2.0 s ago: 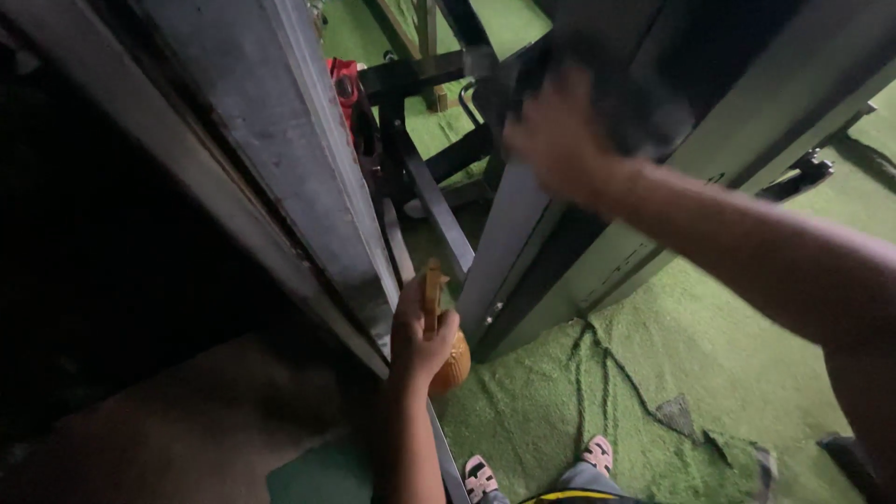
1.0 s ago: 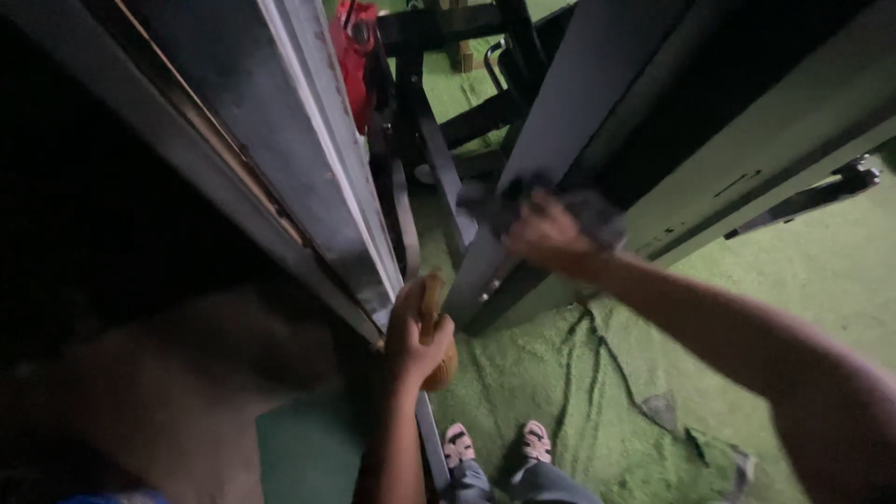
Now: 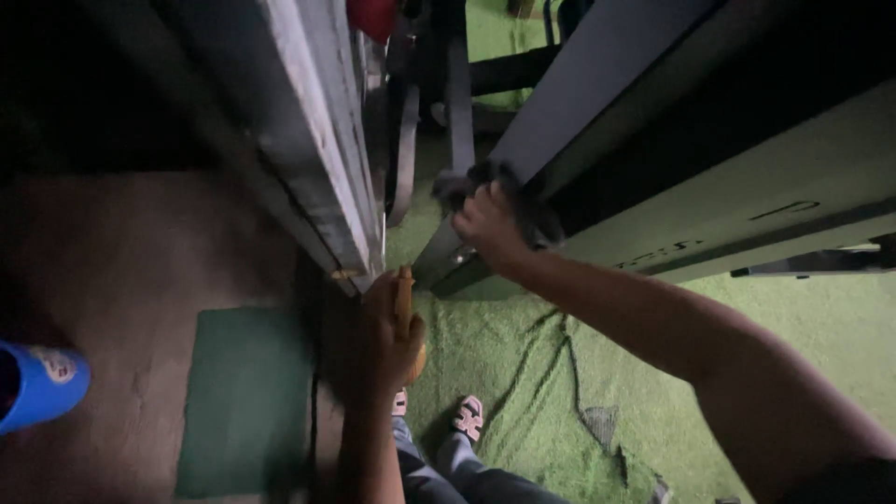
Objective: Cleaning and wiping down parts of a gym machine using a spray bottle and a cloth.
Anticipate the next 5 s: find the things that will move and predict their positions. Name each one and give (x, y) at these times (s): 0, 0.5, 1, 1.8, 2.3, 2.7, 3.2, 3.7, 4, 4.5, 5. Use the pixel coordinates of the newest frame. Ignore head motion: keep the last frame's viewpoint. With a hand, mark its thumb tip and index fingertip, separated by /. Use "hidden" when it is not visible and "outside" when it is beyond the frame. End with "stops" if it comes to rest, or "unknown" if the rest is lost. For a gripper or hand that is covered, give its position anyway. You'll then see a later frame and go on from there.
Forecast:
gold spray bottle: (407, 333) (402, 325) (386, 283) (393, 292) (417, 295) (442, 322) (472, 339) (644, 335) (738, 357) (824, 315) outside
dark grey cloth: (501, 199) (477, 224) (447, 232) (462, 228) (628, 114) (573, 189) (637, 166) (770, 169) (721, 248) (863, 276) outside
left hand: (416, 316)/(399, 276) (410, 315)/(392, 273) (391, 283)/(379, 256) (399, 289)/(389, 264) (428, 292)/(431, 249) (468, 302)/(482, 257) (501, 323)/(522, 281) (666, 321)/(685, 264) (747, 330)/(796, 292) (851, 305)/(894, 269) outside
right hand: (469, 234)/(464, 217) (453, 229)/(456, 213) (432, 250)/(438, 230) (459, 263)/(453, 253) (607, 146)/(609, 120) (535, 220)/(564, 180) (614, 215)/(634, 169) (705, 209)/(752, 175) (697, 278)/(708, 240) outside outside

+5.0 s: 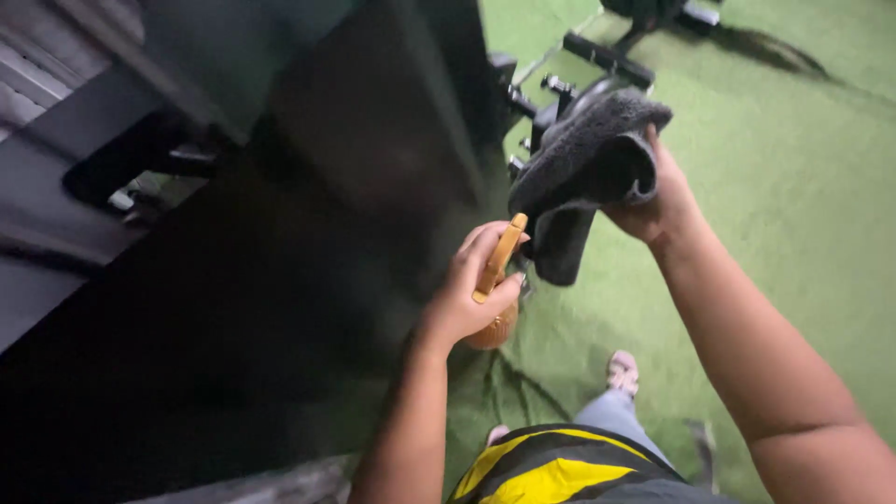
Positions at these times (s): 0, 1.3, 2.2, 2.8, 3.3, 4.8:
gold spray bottle: (493, 300) (560, 44) (544, 34) (526, 52) (521, 41) outside
dark grey cloth: (585, 168) outside outside outside outside (387, 144)
left hand: (519, 277)/(517, 233) (557, 15)/(511, 2) (516, 11)/(471, 14) (493, 14)/(459, 19) (479, 11)/(444, 20) outside
right hand: (651, 124)/(598, 121) outside/(493, 9) outside outside outside (441, 148)/(417, 149)

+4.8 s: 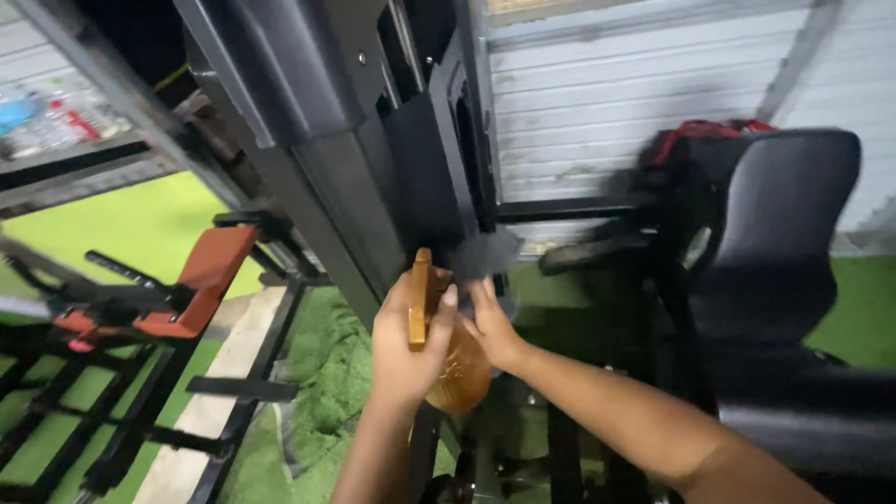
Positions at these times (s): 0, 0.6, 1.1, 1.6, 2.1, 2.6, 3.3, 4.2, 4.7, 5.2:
gold spray bottle: (451, 358) (496, 274) (498, 245) (500, 231) (506, 226) (530, 173) (529, 153) (514, 128) (516, 146) (539, 168)
dark grey cloth: (483, 263) (431, 118) (444, 108) (445, 101) (446, 102) (489, 9) (472, 64) (476, 9) (491, 113) (482, 76)
left hand: (454, 295)/(445, 278) (494, 211)/(476, 197) (484, 185)/(471, 175) (483, 169)/(468, 163) (485, 160)/(470, 155) (544, 130)/(536, 97) (530, 110)/(504, 76) (516, 112)/(493, 70) (516, 111)/(493, 72) (544, 128)/(524, 100)
right hand: (459, 311)/(454, 275) (448, 155)/(444, 101) (457, 155)/(466, 117) (456, 130)/(462, 93) (466, 143)/(470, 102) (505, 15)/outside (473, 83)/(489, 41) outside (491, 131)/(502, 104) (483, 116)/(485, 80)

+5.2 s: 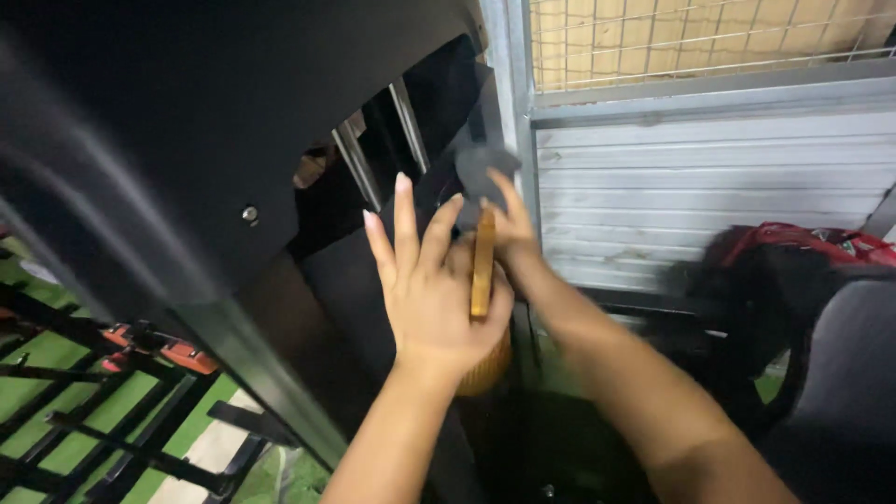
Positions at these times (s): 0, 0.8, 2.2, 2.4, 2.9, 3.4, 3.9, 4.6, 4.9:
gold spray bottle: (484, 328) (432, 427) (429, 503) outside outside outside outside (473, 467) (491, 445)
dark grey cloth: (482, 175) (476, 187) (489, 374) (491, 356) (473, 344) (453, 467) (483, 341) (486, 394) (485, 337)
left hand: (498, 278)/(478, 239) (438, 357)/(424, 328) (436, 426)/(422, 408) (434, 455)/(416, 443) (431, 496)/(416, 471) outside/(382, 490) outside (476, 425)/(451, 397) (494, 399)/(474, 379)
right hand: (478, 218)/(486, 178) (469, 190)/(477, 165) (485, 349)/(491, 326) (485, 327)/(486, 306) (458, 370)/(473, 349) (443, 456)/(453, 418) (504, 313)/(510, 274) (478, 392)/(468, 390) (493, 325)/(482, 328)

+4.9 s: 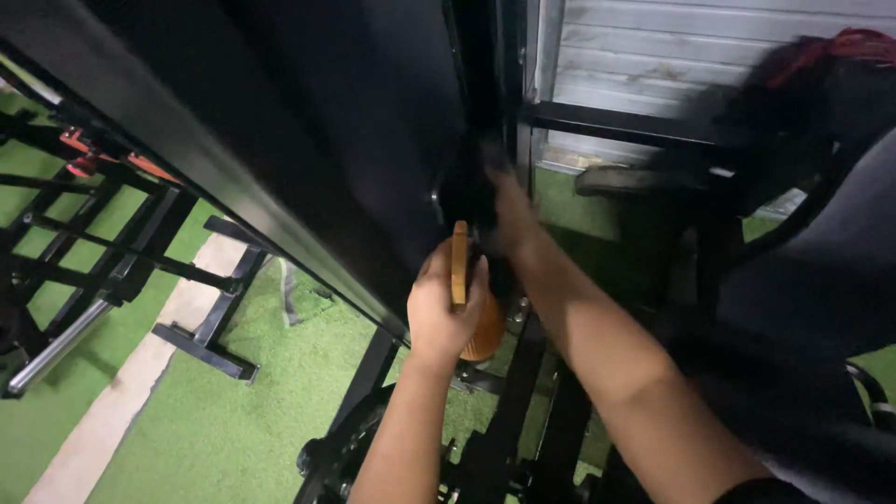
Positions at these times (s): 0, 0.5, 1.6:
gold spray bottle: (475, 311) (487, 297) (494, 264)
dark grey cloth: (479, 182) (484, 240) (519, 20)
left hand: (483, 263)/(461, 238) (494, 243)/(476, 223) (504, 232)/(472, 201)
right hand: (490, 168)/(476, 170) (483, 235)/(477, 224) (512, 37)/(526, 0)

